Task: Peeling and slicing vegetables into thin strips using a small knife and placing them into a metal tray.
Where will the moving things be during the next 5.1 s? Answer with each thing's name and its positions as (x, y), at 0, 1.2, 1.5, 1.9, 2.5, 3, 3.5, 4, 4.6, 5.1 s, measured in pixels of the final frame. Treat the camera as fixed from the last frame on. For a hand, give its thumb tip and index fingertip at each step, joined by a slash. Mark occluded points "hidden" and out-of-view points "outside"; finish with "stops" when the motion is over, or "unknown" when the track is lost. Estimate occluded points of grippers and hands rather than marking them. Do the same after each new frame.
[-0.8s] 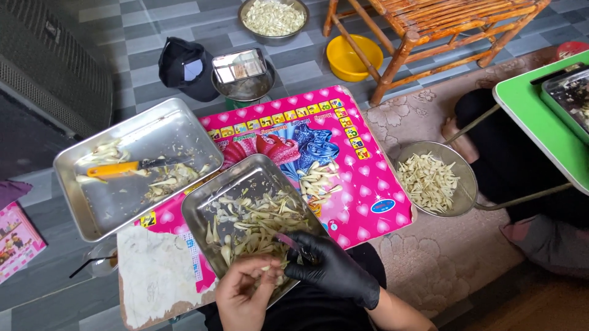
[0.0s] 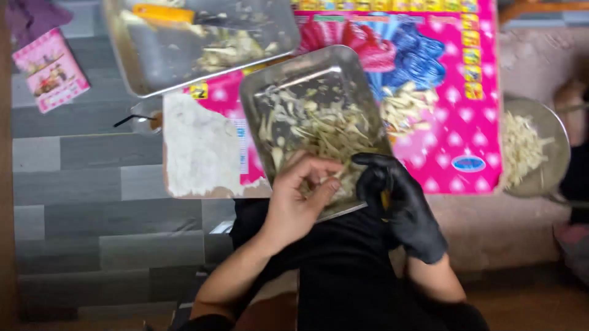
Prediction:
small yellow-handled knife: (384, 191) (344, 164) (335, 189) (329, 195) (322, 192) (333, 195) (325, 196) (325, 196) (334, 195) (329, 199)
small pale scallion bulb: (335, 176) (314, 184) (303, 178) (302, 174) (306, 177) (302, 179) (304, 184) (297, 185) (298, 180) (295, 190)
left hand: (337, 180)/(337, 170) (313, 188)/(308, 179) (304, 180)/(304, 166) (305, 181)/(298, 159) (306, 185)/(300, 178) (304, 182)/(303, 172) (300, 183)/(301, 178) (291, 181)/(295, 179) (299, 183)/(295, 174) (299, 192)/(295, 186)
right hand: (363, 193)/(359, 170) (341, 185)/(341, 174) (337, 186)/(333, 149) (328, 198)/(319, 170) (325, 201)/(316, 172) (328, 196)/(319, 169) (332, 199)/(322, 173) (332, 199)/(323, 174) (339, 199)/(327, 171) (339, 201)/(327, 173)

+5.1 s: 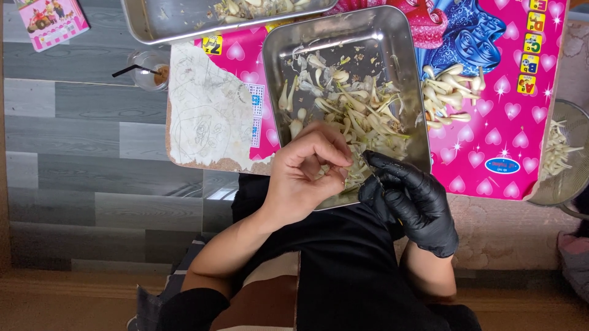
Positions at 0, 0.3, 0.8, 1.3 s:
small pale scallion bulb: (345, 166) (346, 166) (346, 166) (353, 154)

